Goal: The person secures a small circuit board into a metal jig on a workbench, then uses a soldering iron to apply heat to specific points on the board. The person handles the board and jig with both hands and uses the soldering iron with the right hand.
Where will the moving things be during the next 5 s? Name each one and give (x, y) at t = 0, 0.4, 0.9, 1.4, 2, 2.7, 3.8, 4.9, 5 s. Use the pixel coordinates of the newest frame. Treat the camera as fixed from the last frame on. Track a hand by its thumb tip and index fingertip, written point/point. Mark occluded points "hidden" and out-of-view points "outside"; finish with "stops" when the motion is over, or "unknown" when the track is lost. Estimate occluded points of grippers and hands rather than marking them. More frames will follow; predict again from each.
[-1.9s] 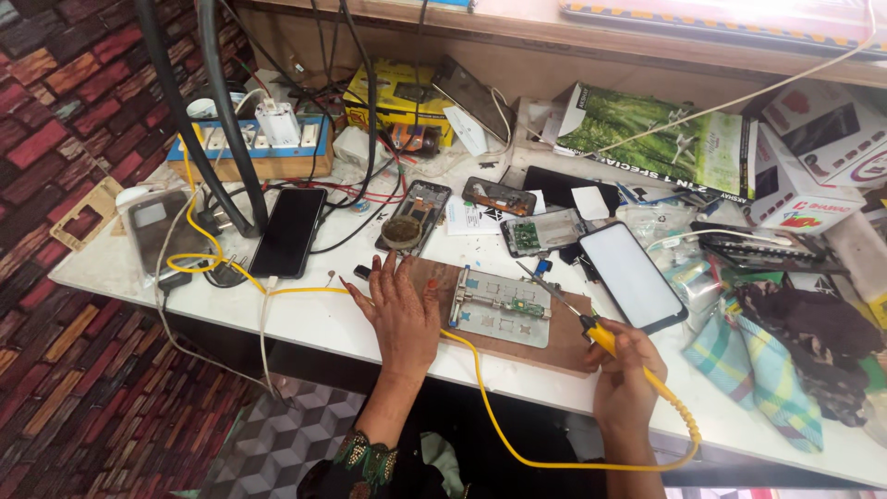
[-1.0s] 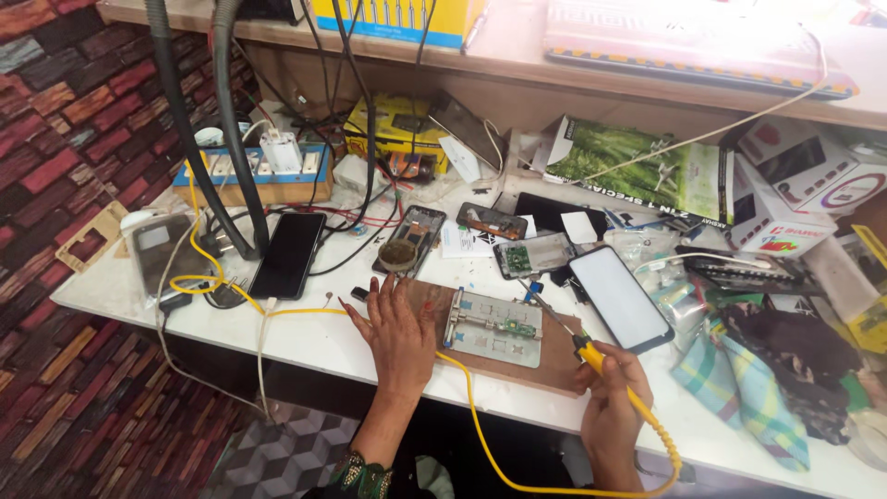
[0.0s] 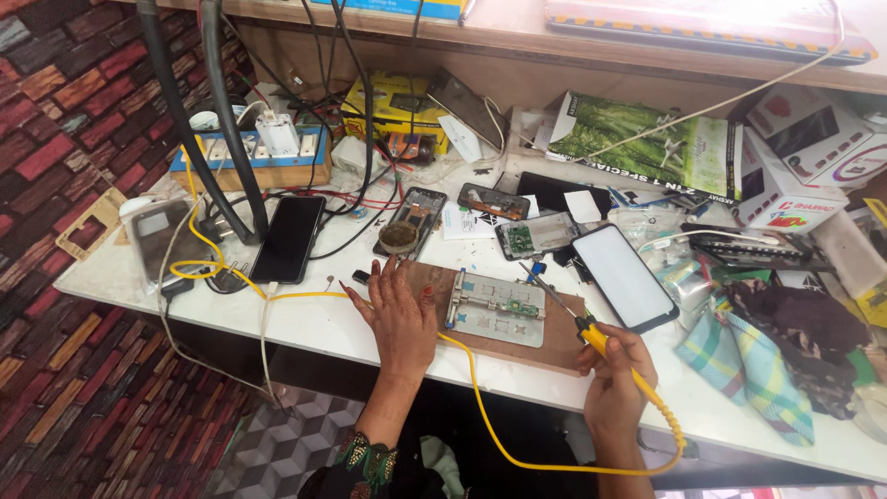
left hand: (430, 286)/(403, 263) (429, 287)/(401, 263) (428, 286)/(400, 265) (430, 286)/(400, 263) (432, 285)/(403, 262) (433, 286)/(404, 262) (150, 246)/(145, 246) (255, 99)/(250, 91) (260, 104)/(254, 108)

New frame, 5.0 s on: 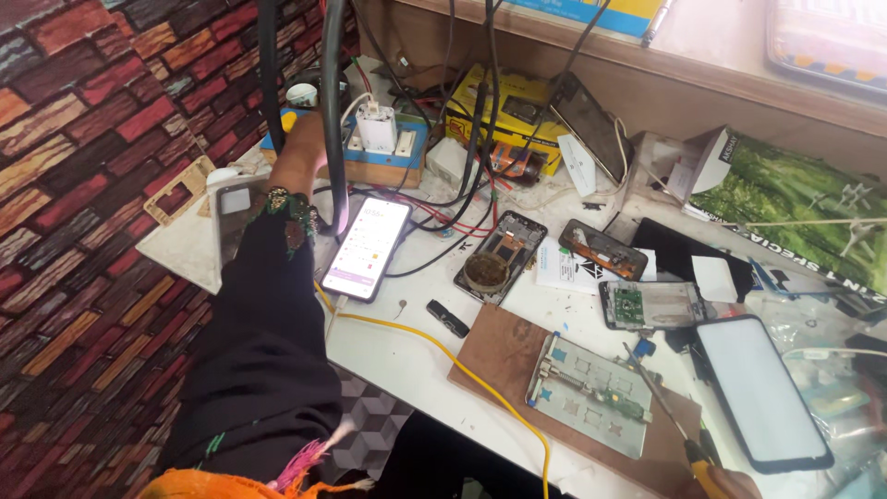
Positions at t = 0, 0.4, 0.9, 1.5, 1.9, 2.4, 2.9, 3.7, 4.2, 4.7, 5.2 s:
yellow soldering iron: (705, 475) (704, 473) (709, 470) outside outside outside outside outside outside outside outside
black and green precision screwdriver: hidden hidden hidden hidden hidden hidden outside outside (720, 478) (618, 439) (497, 392)
left hand: (356, 103)/(348, 104) (344, 128)/(340, 119) (292, 153)/(300, 107) (536, 398)/(547, 373) (540, 381)/(519, 342) (536, 375)/(518, 347) (517, 389)/(511, 359) (486, 404)/(483, 389) outside outside (491, 390)/(483, 372)
right hand: (708, 479)/(706, 438) (712, 477)/(711, 438) (728, 486)/(718, 448) outside/(722, 488) outside/(723, 493) outside outside outside outside outside outside

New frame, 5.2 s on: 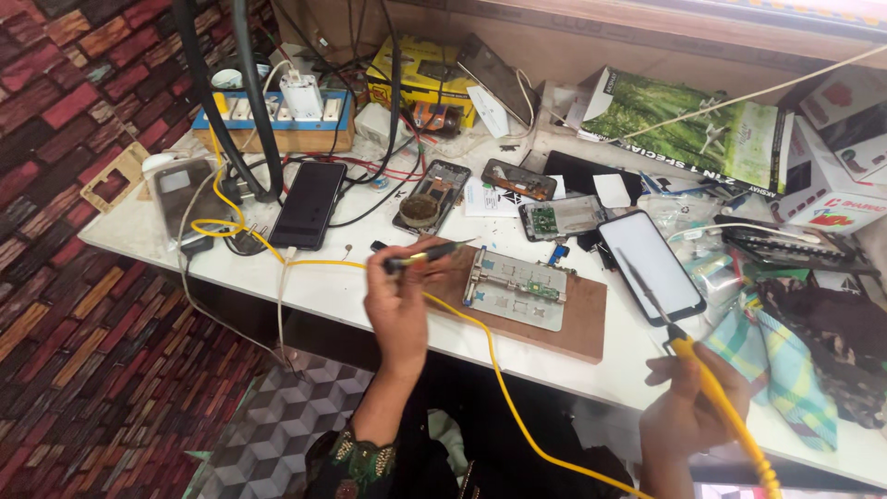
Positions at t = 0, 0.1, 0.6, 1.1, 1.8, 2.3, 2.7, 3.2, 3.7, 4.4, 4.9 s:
yellow soldering iron: (686, 352) (684, 346) (702, 354) (732, 356) (659, 328) (647, 312) (655, 311) (655, 328) stops
black and green precision screwdriver: (423, 256) (406, 261) (517, 355) (498, 383) (480, 469) (443, 305) (467, 268) (470, 249) (480, 260) (477, 267) (484, 271)
left hand: (420, 259)/(413, 249) (395, 268)/(386, 260) (498, 350)/(501, 341) (506, 385)/(495, 371) (495, 457)/(478, 451) (431, 296)/(448, 298) (471, 269)/(474, 258) (469, 245)/(466, 239) (468, 259)/(468, 256) (468, 262)/(463, 264) (475, 266)/(470, 268)
right hand: (694, 359)/(702, 353) (698, 355)/(700, 347) (720, 362)/(717, 354) (749, 373)/(745, 363) (674, 336)/(669, 330) (673, 308)/(659, 314) (677, 311)/(661, 307) (678, 327)/(664, 321) stops

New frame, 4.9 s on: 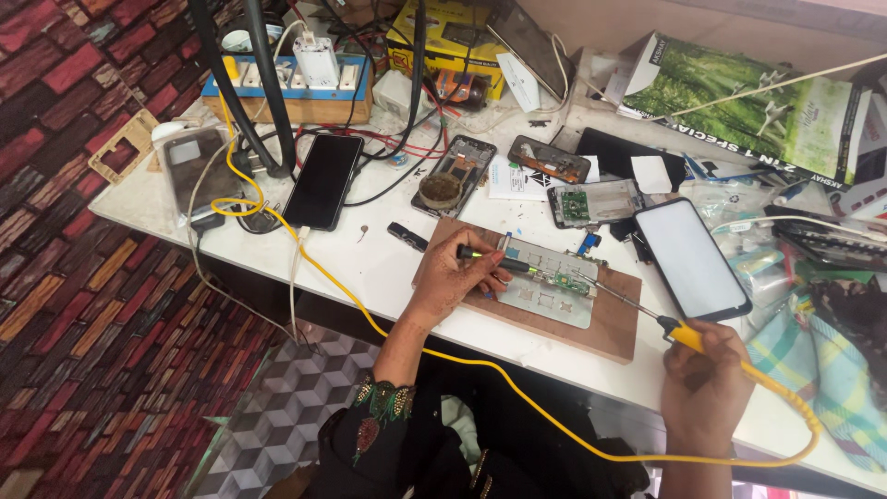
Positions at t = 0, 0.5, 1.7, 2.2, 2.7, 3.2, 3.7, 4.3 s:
yellow soldering iron: (687, 337) (680, 337) (669, 336) (669, 336) (670, 337) (670, 337) (671, 337) (681, 335)
right hand: (717, 339)/(699, 330) (708, 339)/(688, 334) (695, 335)/(677, 330) (697, 334)/(679, 334) (696, 335)/(683, 334) (695, 336)/(678, 334) (698, 335)/(678, 335) (703, 347)/(690, 339)

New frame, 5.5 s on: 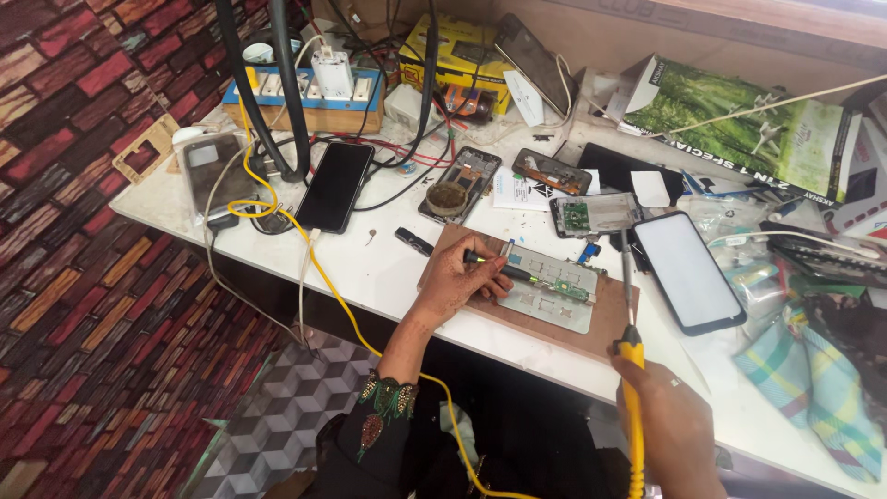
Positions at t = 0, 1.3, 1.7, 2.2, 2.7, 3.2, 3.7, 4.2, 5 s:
yellow soldering iron: (632, 355) (687, 351) (679, 351) (670, 362) (671, 363) (672, 361) (671, 361) (668, 360) (662, 363)
right hand: (625, 394)/(618, 362) (689, 344)/(705, 356) (678, 351)/(684, 347) (680, 363)/(677, 351) (681, 364)/(678, 353) (681, 360)/(678, 351) (679, 359)/(676, 351) (676, 358)/(673, 350) (669, 360)/(669, 351)

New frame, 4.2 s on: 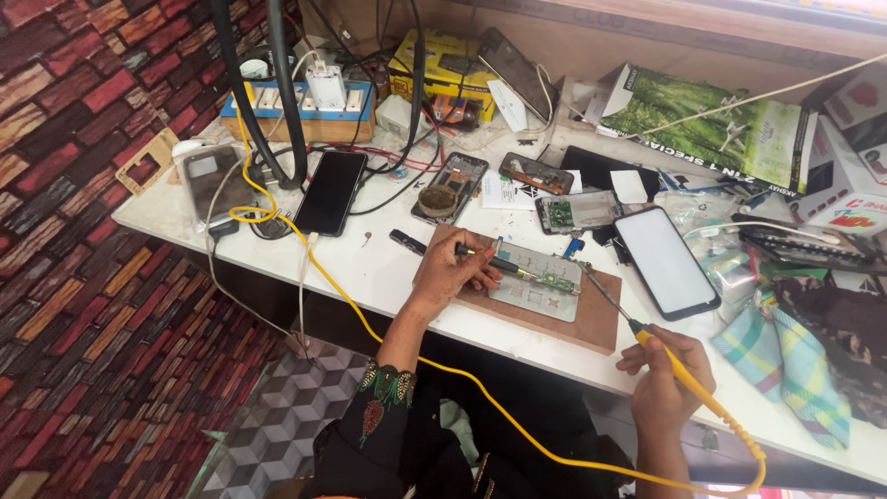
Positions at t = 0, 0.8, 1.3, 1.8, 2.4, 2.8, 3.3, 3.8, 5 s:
yellow soldering iron: (649, 341) (643, 344) (639, 343) (639, 339) (634, 339) (643, 340) (635, 340) (641, 341) (624, 353)
right hand: (655, 338)/(653, 332) (649, 341)/(649, 333) (644, 340)/(642, 334) (646, 337)/(643, 329) (638, 339)/(637, 329) (647, 340)/(648, 328) (638, 338)/(637, 325) (647, 342)/(649, 329) (629, 349)/(628, 344)

